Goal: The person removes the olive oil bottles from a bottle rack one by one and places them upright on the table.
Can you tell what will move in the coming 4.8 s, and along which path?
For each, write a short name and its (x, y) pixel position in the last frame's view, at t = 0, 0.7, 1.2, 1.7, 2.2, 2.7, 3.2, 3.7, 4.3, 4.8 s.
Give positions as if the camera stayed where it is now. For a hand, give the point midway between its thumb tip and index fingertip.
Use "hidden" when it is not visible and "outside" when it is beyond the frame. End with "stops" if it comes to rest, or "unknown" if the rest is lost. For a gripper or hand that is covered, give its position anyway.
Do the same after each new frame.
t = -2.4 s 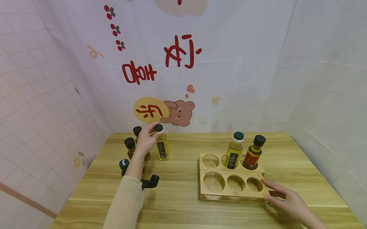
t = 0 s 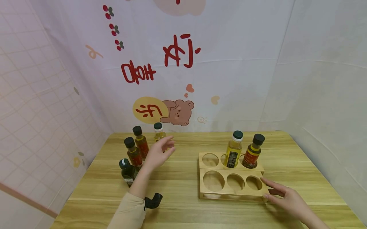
yellow oil bottle with black label: (233, 151) (233, 151) (233, 151) (233, 151) (233, 151) (233, 151) (232, 151) (228, 146) (207, 146) (189, 147)
left hand: (175, 144) (208, 150) (224, 144) (236, 139) (239, 135) (241, 136) (239, 134) (233, 127) (211, 127) (190, 130)

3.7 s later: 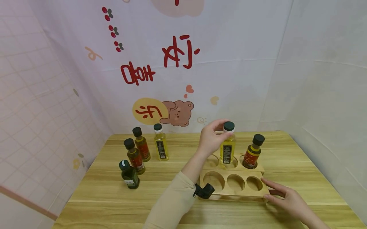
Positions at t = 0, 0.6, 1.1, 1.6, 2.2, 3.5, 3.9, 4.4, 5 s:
yellow oil bottle with black label: (228, 146) (207, 146) (189, 147) (173, 153) (160, 156) stops
left hand: (233, 127) (211, 128) (190, 130) (173, 135) (159, 139) (152, 140) (147, 139) (157, 140) (184, 147)

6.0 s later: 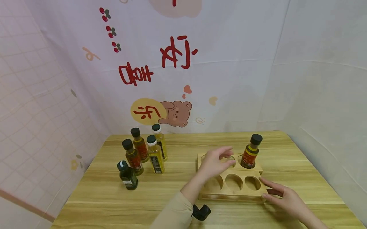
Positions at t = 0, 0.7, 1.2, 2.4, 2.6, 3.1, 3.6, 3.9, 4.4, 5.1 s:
oil bottle with red label and black cap: (251, 153) (251, 153) (251, 153) (251, 155) (250, 152) (249, 150) (238, 152) (226, 152) (206, 154) (181, 164)
left hand: (236, 155) (250, 148) (255, 145) (258, 144) (257, 140) (257, 137) (245, 138) (232, 137) (210, 139) (182, 150)

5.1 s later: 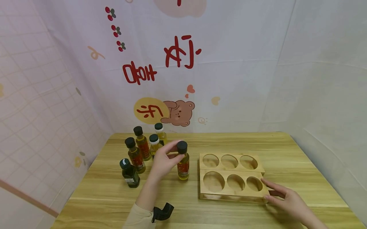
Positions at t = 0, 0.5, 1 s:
oil bottle with red label and black cap: (183, 163) (166, 168) (156, 170)
left hand: (184, 149) (165, 155) (153, 157)

